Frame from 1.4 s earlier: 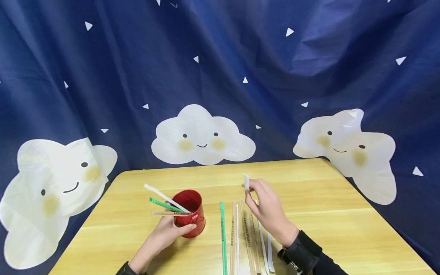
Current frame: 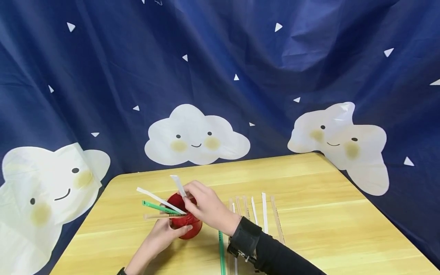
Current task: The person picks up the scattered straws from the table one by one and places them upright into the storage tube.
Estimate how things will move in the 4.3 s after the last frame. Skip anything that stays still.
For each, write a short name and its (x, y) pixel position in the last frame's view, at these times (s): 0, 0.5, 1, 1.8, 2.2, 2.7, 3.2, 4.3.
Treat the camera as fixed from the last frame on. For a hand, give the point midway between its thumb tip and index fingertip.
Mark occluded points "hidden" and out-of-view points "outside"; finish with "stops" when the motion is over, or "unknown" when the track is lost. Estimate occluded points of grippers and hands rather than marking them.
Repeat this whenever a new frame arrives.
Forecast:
white paper-wrapped straw: (182, 192) (166, 213) stops
brown paper-wrapped straw: (278, 223) (278, 223) (278, 223) (278, 223) (271, 238) (283, 236) (281, 229) (267, 201)
right hand: (181, 197) (179, 198) (208, 187) (269, 209) (275, 214) (283, 216) (283, 222) (266, 197)

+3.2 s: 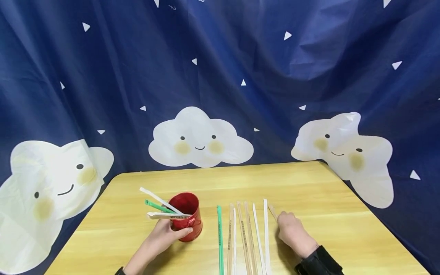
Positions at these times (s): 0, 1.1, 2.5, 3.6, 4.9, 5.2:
brown paper-wrapped straw: (285, 236) (272, 206) (229, 190) (191, 195) (181, 218) (181, 218)
right hand: (284, 229) (268, 203) (228, 190) (189, 191) (243, 206) (266, 216)

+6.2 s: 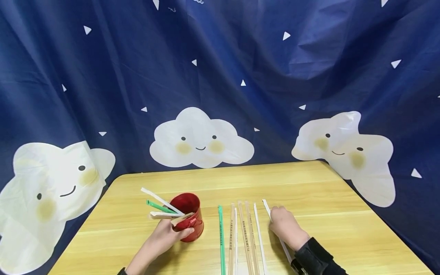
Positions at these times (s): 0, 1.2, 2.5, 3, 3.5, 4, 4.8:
wide white paper-wrapped straw: (278, 233) (272, 206) (229, 197) (198, 198) (185, 198) (185, 216) (185, 216)
right hand: (276, 224) (270, 205) (228, 199) (198, 200) (184, 199) (199, 195) (258, 218)

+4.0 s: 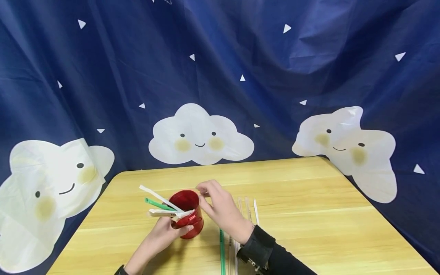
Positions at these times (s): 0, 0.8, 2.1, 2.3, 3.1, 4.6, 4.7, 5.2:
thin white paper-wrapped straw: (257, 215) (259, 235) (269, 235) (269, 236) (259, 220) (220, 182) (216, 182) (196, 191)
right hand: (198, 193) (258, 215) (265, 226) (267, 228) (257, 210) (219, 183) (214, 183) (196, 192)

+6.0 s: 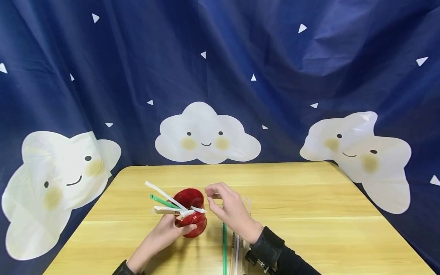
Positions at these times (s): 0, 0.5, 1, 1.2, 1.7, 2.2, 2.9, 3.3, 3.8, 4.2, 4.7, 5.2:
brown paper-wrapped straw: (250, 207) (249, 223) (249, 238) (249, 236) (263, 232) (266, 232) (265, 217) (259, 208) (254, 199) (247, 187) (239, 187) (230, 194)
right hand: (206, 197) (220, 205) (249, 217) (253, 225) (261, 228) (263, 228) (262, 216) (257, 207) (253, 199) (245, 191) (237, 189) (221, 195)

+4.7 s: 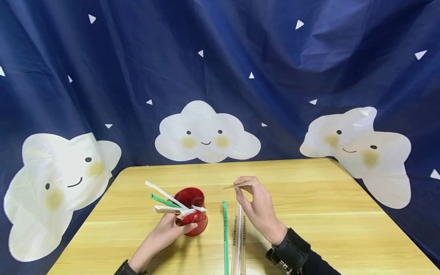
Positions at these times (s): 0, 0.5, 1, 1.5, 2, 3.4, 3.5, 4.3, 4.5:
brown paper-wrapped straw: (239, 185) (230, 192) (204, 189) (199, 190) (199, 203) stops
brown paper-wrapped straw: (244, 235) (244, 235) (244, 235) (244, 235) (244, 235) (261, 225) (261, 225) (254, 203) (250, 198)
right hand: (237, 187) (221, 193) (205, 189) (197, 189) (217, 194) (257, 223) (258, 223) (253, 204) (251, 199)

